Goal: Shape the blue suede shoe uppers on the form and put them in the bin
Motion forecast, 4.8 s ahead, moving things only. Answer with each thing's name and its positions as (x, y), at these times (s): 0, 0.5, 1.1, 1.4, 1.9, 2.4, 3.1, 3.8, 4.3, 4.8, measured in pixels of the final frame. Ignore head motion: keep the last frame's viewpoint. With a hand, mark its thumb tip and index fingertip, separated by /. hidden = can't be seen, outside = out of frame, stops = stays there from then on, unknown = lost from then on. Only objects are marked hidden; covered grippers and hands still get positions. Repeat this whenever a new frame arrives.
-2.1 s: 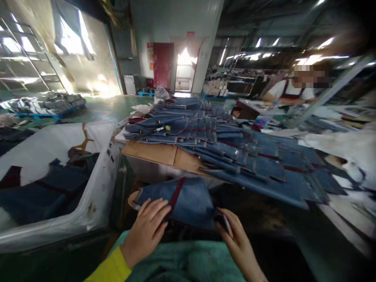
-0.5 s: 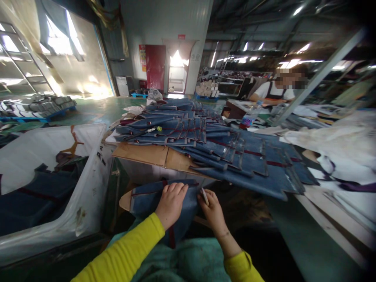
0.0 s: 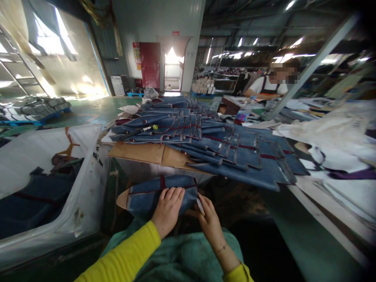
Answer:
blue suede upper with maroon stripes: (160, 196) (160, 195) (155, 195) (152, 193) (159, 201) (160, 203) (159, 205) (159, 195) (163, 198) (159, 201)
small white scraping tool: (200, 207) (211, 195) (189, 189) (171, 190) (164, 192) (164, 193) (165, 194) (162, 189) (187, 186) (160, 193)
left hand: (178, 201)/(186, 190) (196, 198)/(197, 188) (185, 198)/(187, 190) (167, 200)/(171, 191) (152, 209)/(156, 195) (155, 211)/(158, 196) (150, 200)/(150, 198) (159, 203)/(163, 195) (164, 200)/(166, 191) (154, 205)/(157, 193)
right hand: (199, 208)/(197, 194) (207, 199)/(209, 184) (193, 199)/(187, 190) (178, 201)/(170, 191) (168, 202)/(163, 193) (169, 197)/(163, 194) (169, 197)/(163, 195) (168, 195)/(162, 193) (192, 194)/(184, 185) (168, 198)/(161, 191)

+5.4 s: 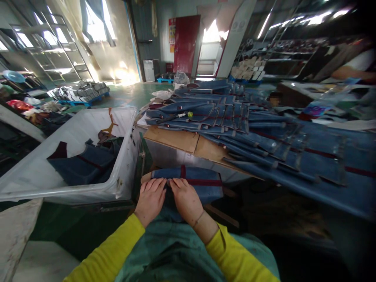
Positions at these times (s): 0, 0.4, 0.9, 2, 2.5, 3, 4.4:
blue suede upper with maroon stripes: (185, 186) (185, 186) (197, 183) (198, 193) (200, 193) (200, 192) (203, 194)
small mallet with taped handle: (179, 116) (179, 116) (179, 116) (159, 174) (170, 167) (179, 191) (209, 175)
small white scraping tool: (169, 182) (155, 181) (170, 179) (215, 194) (217, 196) stops
left hand: (164, 190)/(168, 181) (153, 190)/(154, 179) (160, 157)/(162, 152) (143, 185)/(141, 192) (158, 195)/(157, 199) (166, 201)/(165, 201) (195, 180)/(188, 183)
right hand: (174, 190)/(169, 181) (159, 186)/(155, 180) (176, 186)/(169, 178) (222, 206)/(215, 192) (225, 208)/(217, 194) stops

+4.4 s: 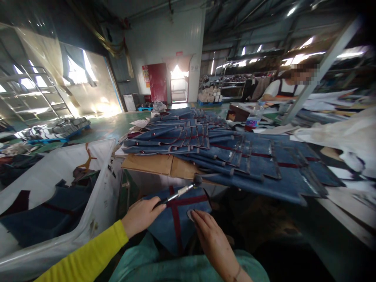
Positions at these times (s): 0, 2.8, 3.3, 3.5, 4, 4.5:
blue suede upper with maroon stripes: (176, 215) hidden hidden hidden (64, 201) (64, 201)
blue suede upper with maroon stripes: hidden hidden hidden hidden (120, 169) (168, 215)
small mallet with taped handle: (178, 194) (153, 143) stops
small white scraping tool: (190, 215) hidden hidden hidden (154, 101) (190, 177)

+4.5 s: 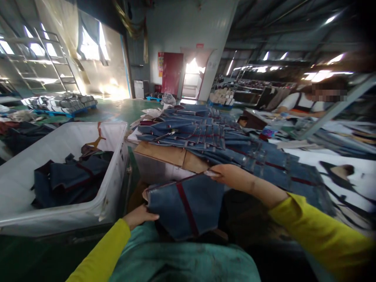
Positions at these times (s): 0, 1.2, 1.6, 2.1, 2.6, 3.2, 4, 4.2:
small white scraping tool: (211, 173) (227, 216) (231, 214) (222, 191) (205, 193) (189, 193) stops
left hand: (158, 217)/(163, 203) (206, 205)/(214, 196) (218, 203)/(220, 197) (217, 202)/(219, 196) (201, 200)/(204, 194) (183, 205)/(186, 194) (184, 199)/(186, 195) (183, 198)/(185, 195)
right hand: (211, 177)/(212, 179) (225, 217)/(220, 203) (230, 215)/(225, 200) (228, 201)/(222, 190) (211, 201)/(203, 190) (194, 200)/(188, 192) stops

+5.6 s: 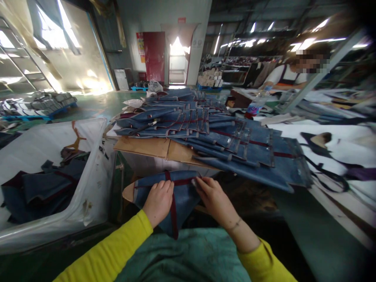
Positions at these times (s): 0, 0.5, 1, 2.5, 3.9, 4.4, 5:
small mallet with taped handle: (148, 124) (148, 124) (148, 124) (148, 124) (114, 207) (127, 191) (139, 196)
small white scraping tool: (194, 182) (196, 179) (174, 187) (137, 189) (177, 195) (179, 196) (183, 197)
left hand: (173, 192)/(175, 183) (182, 192)/(182, 180) (167, 199)/(169, 187) (130, 201)/(131, 192) (85, 240)/(93, 225) (102, 225)/(109, 212) (117, 222)/(123, 209)
right hand: (200, 188)/(196, 179) (198, 183)/(193, 176) (179, 190)/(174, 183) (141, 193)/(137, 189) (181, 202)/(178, 191) (183, 203)/(179, 192) (187, 205)/(182, 193)

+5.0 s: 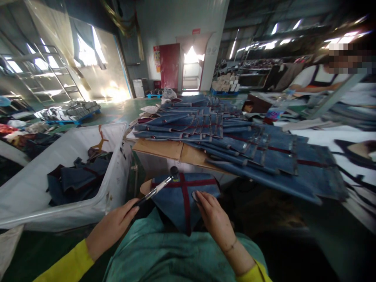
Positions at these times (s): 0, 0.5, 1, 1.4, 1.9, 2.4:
small mallet with taped handle: (155, 190) (168, 193) (182, 185) (170, 132) (168, 128) (168, 128)
small white scraping tool: (195, 196) (197, 198) (198, 196) (201, 193) (198, 188) (186, 187)
left hand: (137, 210)/(141, 201) (149, 207)/(152, 198) (164, 198)/(167, 189) (163, 141)/(161, 138) (169, 166)/(173, 165) (171, 190)/(173, 182)
right hand: (199, 204)/(195, 193) (201, 205)/(197, 193) (202, 205)/(198, 193) (205, 198)/(201, 184) (200, 192)/(195, 183) (193, 190)/(189, 184)

